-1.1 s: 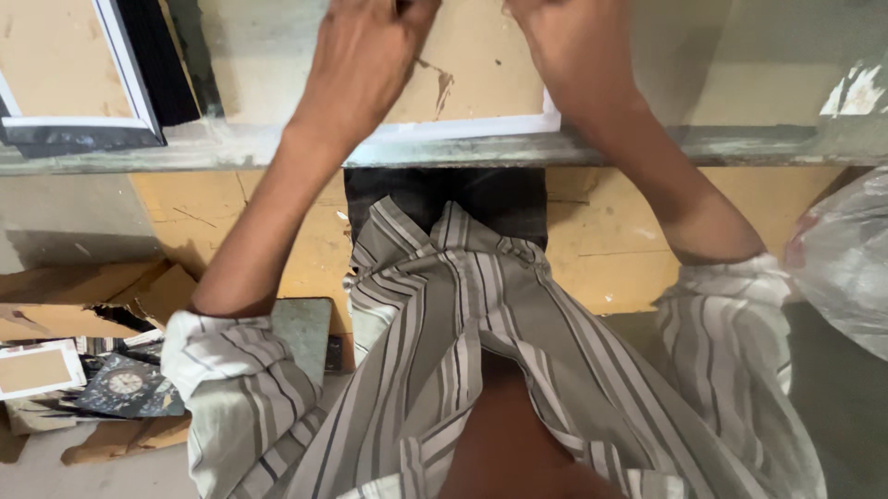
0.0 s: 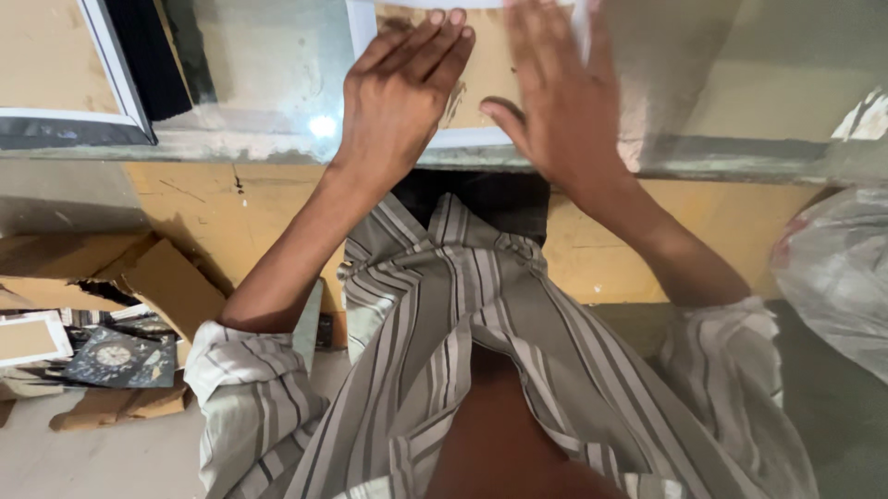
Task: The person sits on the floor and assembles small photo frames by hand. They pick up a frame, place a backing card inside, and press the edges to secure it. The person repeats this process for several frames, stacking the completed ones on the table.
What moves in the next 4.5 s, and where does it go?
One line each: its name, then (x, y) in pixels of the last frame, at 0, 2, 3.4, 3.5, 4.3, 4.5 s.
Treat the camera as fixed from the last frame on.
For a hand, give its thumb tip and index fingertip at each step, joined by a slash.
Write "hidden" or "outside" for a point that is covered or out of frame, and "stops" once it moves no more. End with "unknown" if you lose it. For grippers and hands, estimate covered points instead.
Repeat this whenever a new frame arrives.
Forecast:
small photo frame with white edges and brown backing card: (472, 69) (490, 49) (436, 75) (342, 58) (468, 72) (466, 93)
left hand: (436, 76)/(456, 39) (435, 11)/outside (426, 141)/(340, 57) (369, 137)/(263, 73) (434, 56)/(376, 10) (417, 86)/(400, 120)
right hand: (482, 106)/(527, 13) (558, 19)/outside (517, 98)/outside (516, 90)/outside (455, 118)/(580, 25) (494, 110)/(626, 19)

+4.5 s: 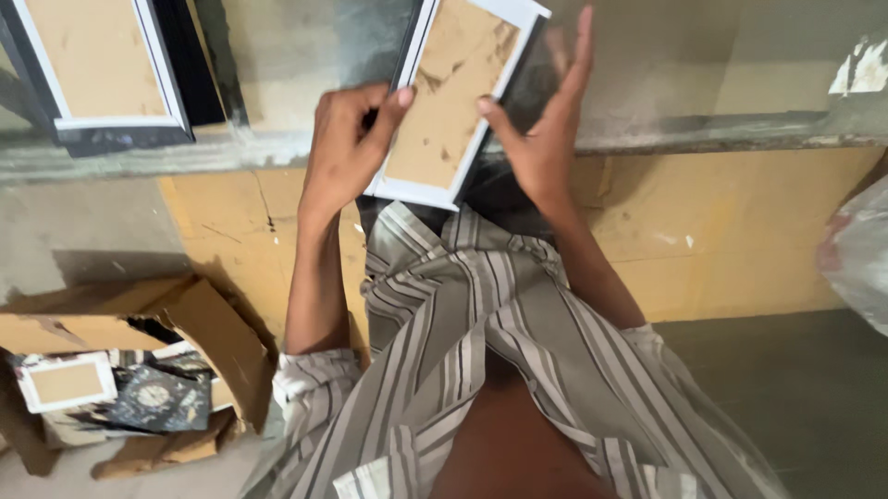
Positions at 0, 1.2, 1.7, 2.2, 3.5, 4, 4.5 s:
small photo frame with white edges and brown backing card: (451, 94) (455, 91) (446, 97) (424, 100) (424, 124) (416, 133) (407, 148)
left hand: (407, 91)/(397, 127) (375, 15)/(410, 49) (392, 26)/(402, 32) (397, 47)/outside unknown
right hand: (476, 105)/(582, 15) outside/(511, 2) (499, 10)/(509, 7) (482, 34)/(485, 28) (443, 122)/(484, 51) (445, 123)/(513, 44) (409, 199)/(462, 80)

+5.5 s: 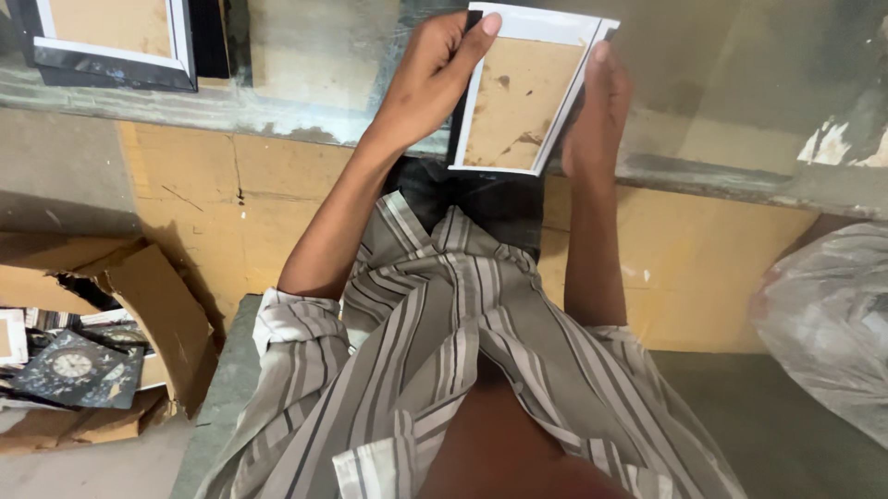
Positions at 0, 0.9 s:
small photo frame with white edges and brown backing card: (523, 96) (502, 91)
left hand: (493, 25)/(465, 71) (457, 1)/(450, 58)
right hand: (604, 51)/(569, 47) (586, 25)/(568, 65)

